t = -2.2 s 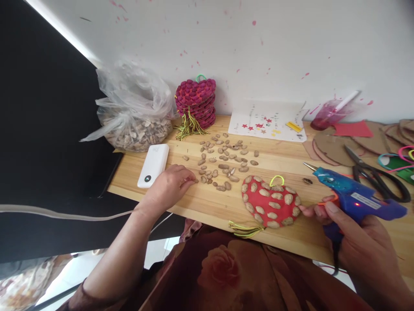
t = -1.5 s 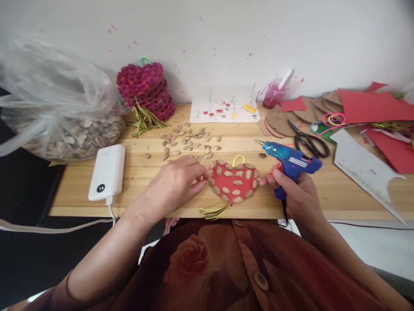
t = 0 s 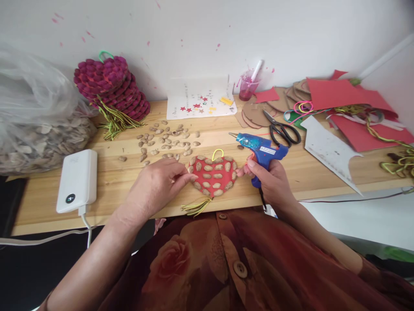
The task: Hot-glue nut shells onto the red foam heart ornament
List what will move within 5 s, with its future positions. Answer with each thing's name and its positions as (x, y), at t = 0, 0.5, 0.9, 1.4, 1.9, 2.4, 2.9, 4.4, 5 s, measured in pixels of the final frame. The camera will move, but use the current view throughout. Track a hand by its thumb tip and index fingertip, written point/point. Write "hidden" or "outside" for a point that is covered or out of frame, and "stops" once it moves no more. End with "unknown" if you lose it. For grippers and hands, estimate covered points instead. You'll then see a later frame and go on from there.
blue hot glue gun: (262, 150) (264, 151) (264, 151) (264, 152) (263, 152) (263, 152) (266, 153) (281, 178) (264, 181)
left hand: (192, 173)/(186, 179) (195, 176)/(197, 177) (201, 182)/(204, 181) (194, 180)/(195, 182) (194, 170)/(198, 164) (200, 168)/(202, 166) (215, 184)/(216, 187) (209, 170)/(204, 170) (208, 175)/(204, 171)
right hand: (247, 160)/(249, 164) (248, 160)/(250, 163) (247, 160)/(250, 164) (247, 160)/(250, 164) (247, 161)/(249, 167) (248, 161)/(250, 164) (248, 161)/(251, 166) (267, 191)/(256, 196) (251, 194)/(252, 212)

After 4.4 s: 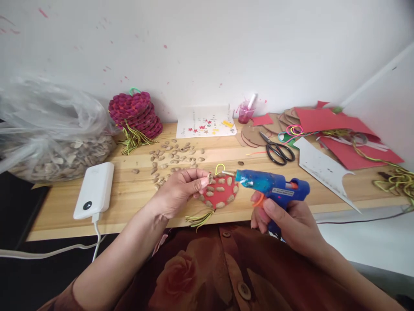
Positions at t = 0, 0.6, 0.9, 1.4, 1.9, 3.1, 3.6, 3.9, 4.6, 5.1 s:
blue hot glue gun: (273, 188) (260, 191) (259, 190) (259, 190) (260, 190) (259, 194) (257, 194) (256, 194) (257, 194) (259, 186)
right hand: (262, 199)/(254, 205) (249, 202)/(252, 221) (248, 202)/(252, 222) (247, 200)/(252, 222) (247, 200)/(252, 220) (246, 206)/(252, 221) (244, 205)/(251, 219) (243, 204)/(250, 219) (244, 204)/(250, 218) (249, 193)/(250, 208)

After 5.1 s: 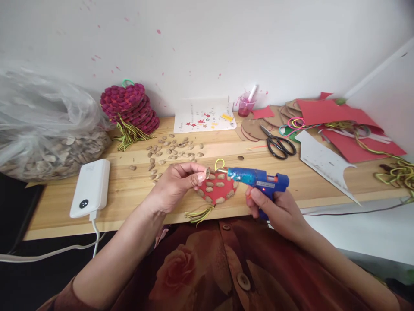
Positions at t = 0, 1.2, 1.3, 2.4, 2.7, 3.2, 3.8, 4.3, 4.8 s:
blue hot glue gun: (260, 181) (259, 168) (258, 168) (256, 169) (256, 170) (255, 171) stops
left hand: (210, 176)/(206, 176) (215, 191)/(215, 195) (214, 191)/(215, 195) (210, 186)/(212, 189) (217, 191)/(218, 192) (217, 189)/(218, 193) (212, 194)/(220, 192) (208, 202)/(220, 193) (213, 204)/(220, 196)
right hand: (250, 188)/(251, 203) (250, 171)/(246, 183) (250, 171)/(247, 184) (247, 172)/(244, 182) (247, 175)/(244, 182) (245, 177)/(243, 186) stops

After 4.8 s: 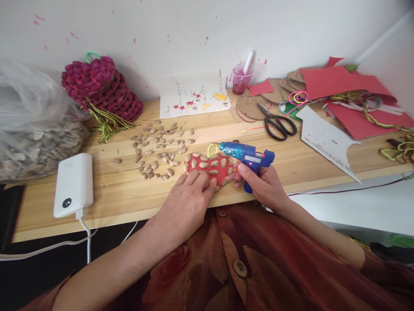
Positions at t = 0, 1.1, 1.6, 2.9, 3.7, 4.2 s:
blue hot glue gun: (248, 156) (248, 156) (248, 157) (249, 157) (248, 157) (257, 158)
left hand: (206, 193)/(214, 184) (205, 194)/(213, 185) (196, 180)/(200, 180) (203, 178)/(202, 181) (203, 182)/(202, 184) (200, 177)/(201, 178)
right hand: (237, 164)/(237, 172) (236, 164)/(237, 173) (235, 165)/(238, 174) (236, 165)/(237, 173) (235, 166)/(238, 174) (245, 165)/(243, 175)

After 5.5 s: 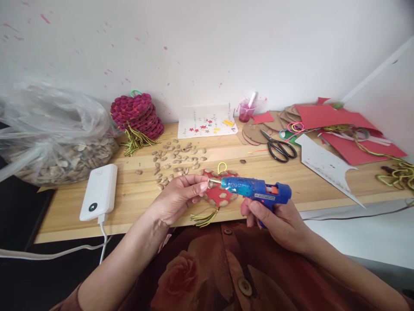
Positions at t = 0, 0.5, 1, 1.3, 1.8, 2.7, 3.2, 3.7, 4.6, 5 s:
blue hot glue gun: (257, 191) (257, 190) (257, 190) (256, 190) (256, 194) (255, 196) (255, 196) (254, 192) (258, 176) (257, 176)
left hand: (212, 185)/(209, 184) (212, 185)/(209, 184) (212, 185)/(209, 185) (213, 186)/(209, 184) (210, 183)/(207, 184) (212, 182)/(210, 183) (210, 183)/(208, 184) (210, 184)/(207, 183) (212, 195)/(214, 200) (212, 195)/(215, 201)
right hand: (249, 201)/(248, 215) (249, 200)/(247, 215) (249, 199)/(248, 214) (248, 198)/(247, 213) (248, 205)/(248, 220) (246, 206)/(248, 222) (246, 206)/(249, 222) (246, 201)/(247, 215) (249, 181)/(244, 190) (248, 180)/(243, 189)

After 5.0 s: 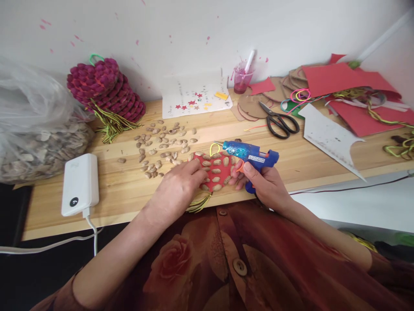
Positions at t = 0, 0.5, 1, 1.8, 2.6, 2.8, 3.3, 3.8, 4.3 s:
left hand: (204, 180)/(207, 186) (204, 179)/(205, 184) (197, 175)/(203, 172) (206, 175)/(203, 177) (205, 176)/(204, 179) (201, 186)/(211, 180) (208, 197)/(216, 178) (207, 195)/(217, 181) (211, 195)/(218, 182)

